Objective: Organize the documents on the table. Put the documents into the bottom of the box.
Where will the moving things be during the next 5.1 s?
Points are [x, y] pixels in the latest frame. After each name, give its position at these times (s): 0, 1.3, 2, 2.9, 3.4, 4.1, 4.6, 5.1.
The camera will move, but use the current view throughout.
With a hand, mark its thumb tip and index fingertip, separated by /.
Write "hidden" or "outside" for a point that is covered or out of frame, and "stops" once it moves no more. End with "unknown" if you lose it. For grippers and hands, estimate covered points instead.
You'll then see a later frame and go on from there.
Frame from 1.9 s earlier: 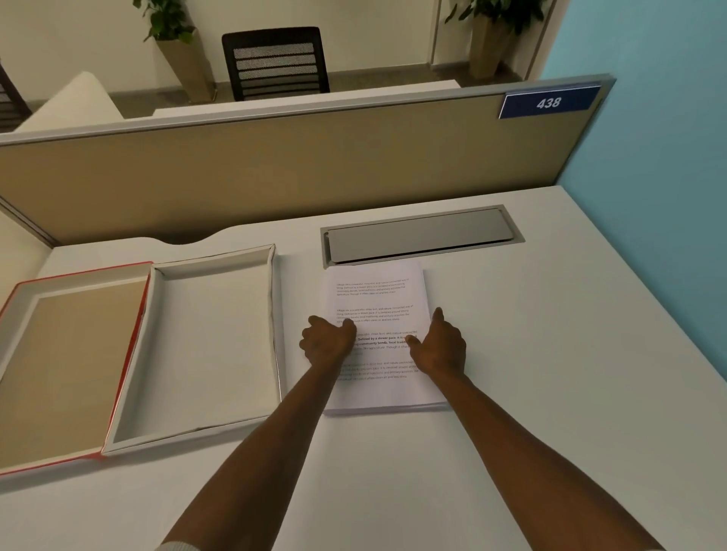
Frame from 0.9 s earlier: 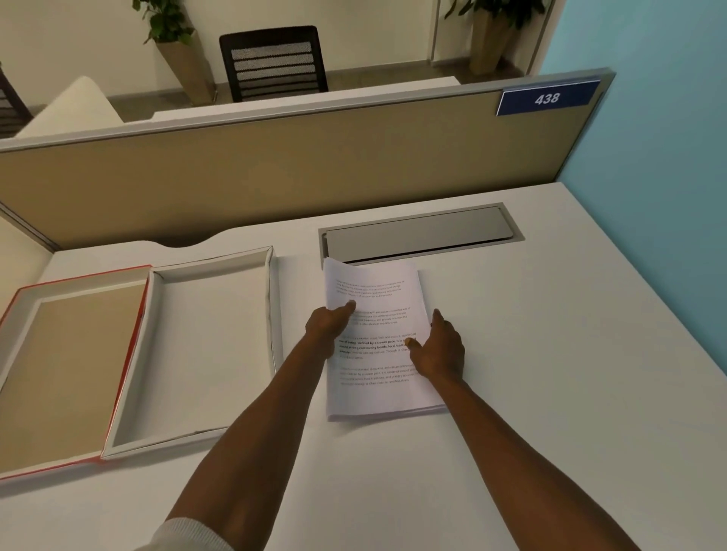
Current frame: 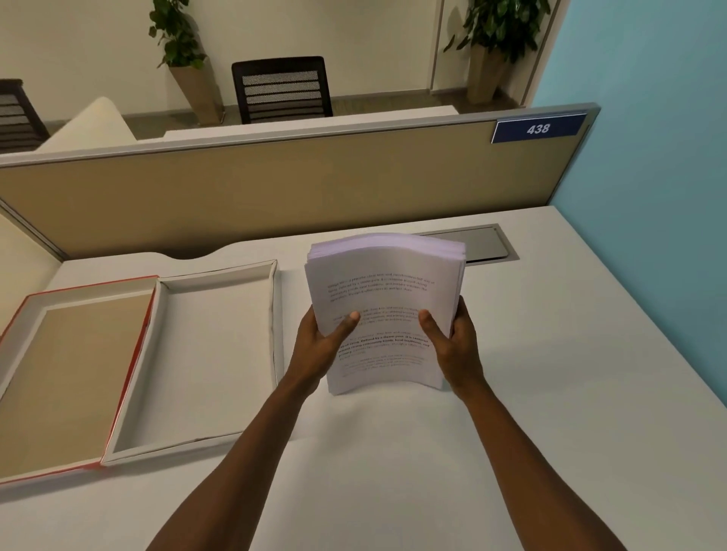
stack of printed documents: [386, 314] [371, 344] [220, 360] [205, 346] [207, 348] [201, 349] [200, 349] [187, 357]
left hand: [356, 314]/[348, 296] [333, 339]/[322, 324] [176, 359]/[176, 352] [173, 345]/[167, 333] [184, 352]/[152, 328] [180, 362]/[156, 333] [179, 365]/[176, 336] [92, 416]/[89, 394]
right hand: [421, 314]/[429, 296] [408, 349]/[417, 331] [258, 343]/[267, 334] [238, 338]/[254, 332] [245, 341]/[257, 333] [224, 347]/[242, 318] [218, 375]/[233, 348] [117, 430]/[129, 395]

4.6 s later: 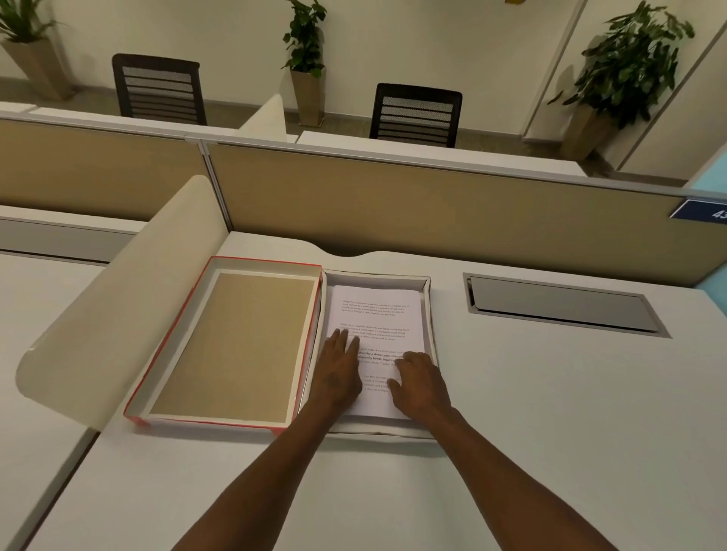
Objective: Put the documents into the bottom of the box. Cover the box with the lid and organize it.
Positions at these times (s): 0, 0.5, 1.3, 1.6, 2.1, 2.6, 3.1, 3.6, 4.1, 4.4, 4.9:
orange-edged box lid: [235, 341] [235, 341] [244, 341] [239, 324] [279, 315] [327, 306] [352, 322] [377, 338] [377, 343] [377, 347] [377, 350]
left hand: [354, 357]/[352, 330] [294, 386]/[288, 364] [148, 377]/[146, 356] [137, 347]/[141, 327] [249, 338]/[240, 311] [367, 368]/[339, 314] [294, 363]/[292, 377] [322, 369]/[309, 360] [325, 379]/[310, 361] [327, 385]/[310, 365] [313, 352]/[305, 341]
right hand: [388, 377]/[398, 355] [317, 406]/[321, 375] [289, 436]/[295, 395] [294, 408]/[303, 375] [300, 312]/[307, 303] [360, 305]/[362, 299] [415, 312]/[417, 309] [444, 367]/[444, 360] [444, 385]/[436, 379] [445, 390]/[436, 381] [440, 370]/[452, 357]

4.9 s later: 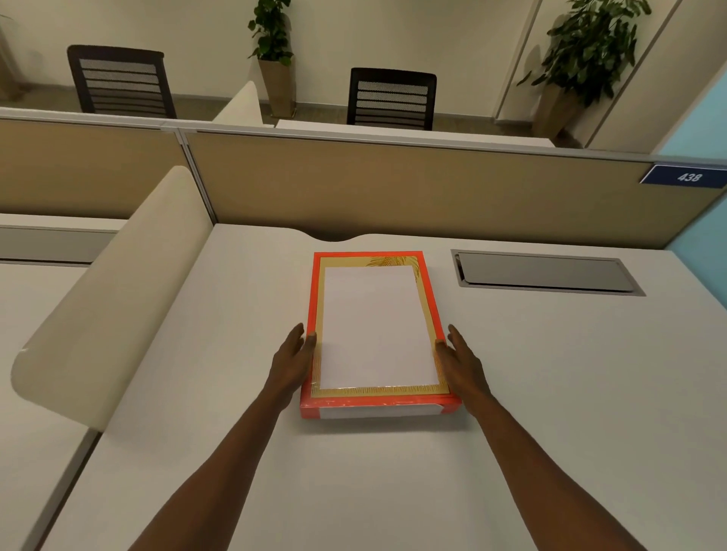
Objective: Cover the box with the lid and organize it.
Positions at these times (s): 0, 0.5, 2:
left hand: [314, 333]/[304, 324] [324, 313]/[305, 302] [339, 385]/[314, 349]
right hand: [439, 340]/[449, 327] [427, 321]/[443, 302] [415, 387]/[435, 357]

